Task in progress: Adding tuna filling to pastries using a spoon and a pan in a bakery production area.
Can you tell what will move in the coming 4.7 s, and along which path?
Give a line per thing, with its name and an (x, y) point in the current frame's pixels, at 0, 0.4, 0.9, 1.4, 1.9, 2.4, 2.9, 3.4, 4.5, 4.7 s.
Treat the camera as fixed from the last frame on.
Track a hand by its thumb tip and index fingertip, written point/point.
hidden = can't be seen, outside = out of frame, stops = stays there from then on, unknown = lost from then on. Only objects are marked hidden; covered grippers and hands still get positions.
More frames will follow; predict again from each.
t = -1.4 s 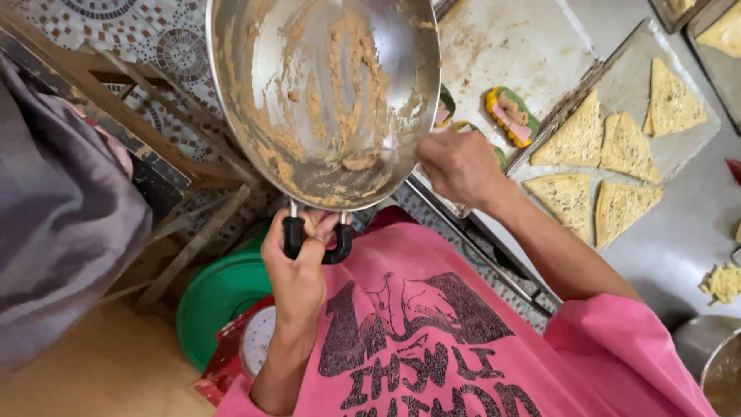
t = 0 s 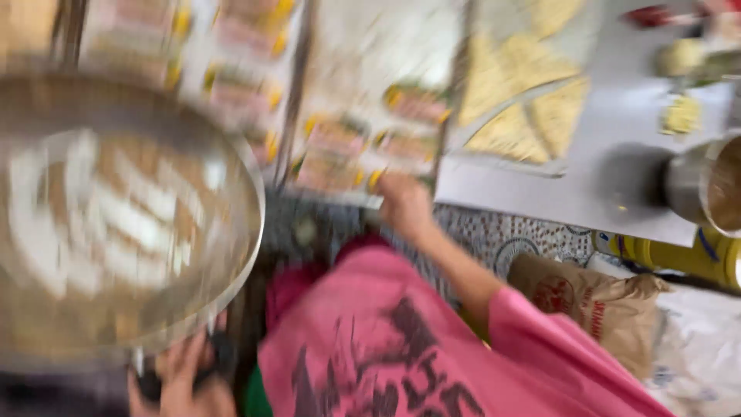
steel pan with black handle: (110, 220) (137, 196) (554, 153) (662, 161) (646, 122) (360, 47) outside outside outside outside
metal spoon: hidden (388, 182) (591, 187) (643, 204) (645, 194) (454, 59) (101, 120) outside outside outside
left hand: (204, 345)/(129, 352) (206, 319)/(214, 301) (496, 261)/(478, 259) (569, 250)/(569, 246) (561, 228)/(555, 228) (335, 228)/(329, 231) (54, 184)/(20, 191) outside outside outside
right hand: (391, 202)/(381, 195) (403, 184)/(405, 193) (605, 211)/(603, 209) (653, 230)/(654, 225) (664, 216)/(663, 213) (511, 96)/(499, 91) (148, 116)/(152, 120) outside outside outside

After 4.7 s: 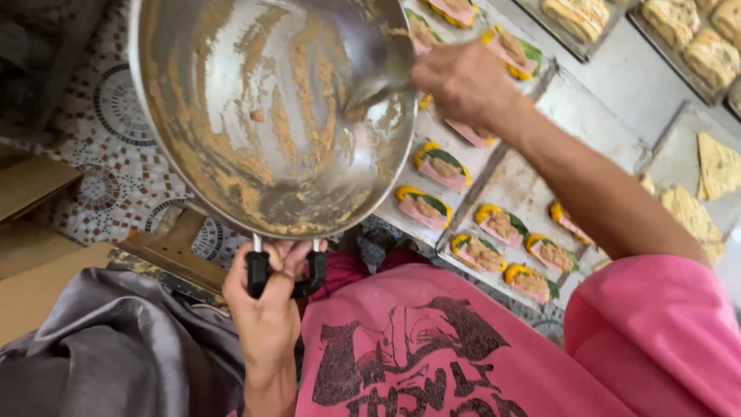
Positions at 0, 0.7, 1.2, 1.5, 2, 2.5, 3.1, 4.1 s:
steel pan with black handle: (273, 98) (302, 132) (298, 142) (286, 119) (339, 126) (338, 130) (301, 119) (262, 130)
metal spoon: (388, 90) (535, 218) (452, 228) (465, 210) (410, 136) (391, 179) (342, 200) (468, 172)
left hand: (289, 270)/(281, 269) (304, 237)/(272, 252) (295, 251)/(260, 258) (304, 271)/(287, 272) (322, 291)/(316, 290) (324, 293)/(325, 291) (317, 285)/(312, 286) (286, 272)/(248, 267)
right hand: (440, 78)/(428, 92) (546, 241)/(551, 243) (486, 260)/(478, 256) (480, 223)/(478, 226) (445, 144)/(448, 150) (414, 196)/(413, 197) (388, 220)/(371, 211) (485, 188)/(479, 198)

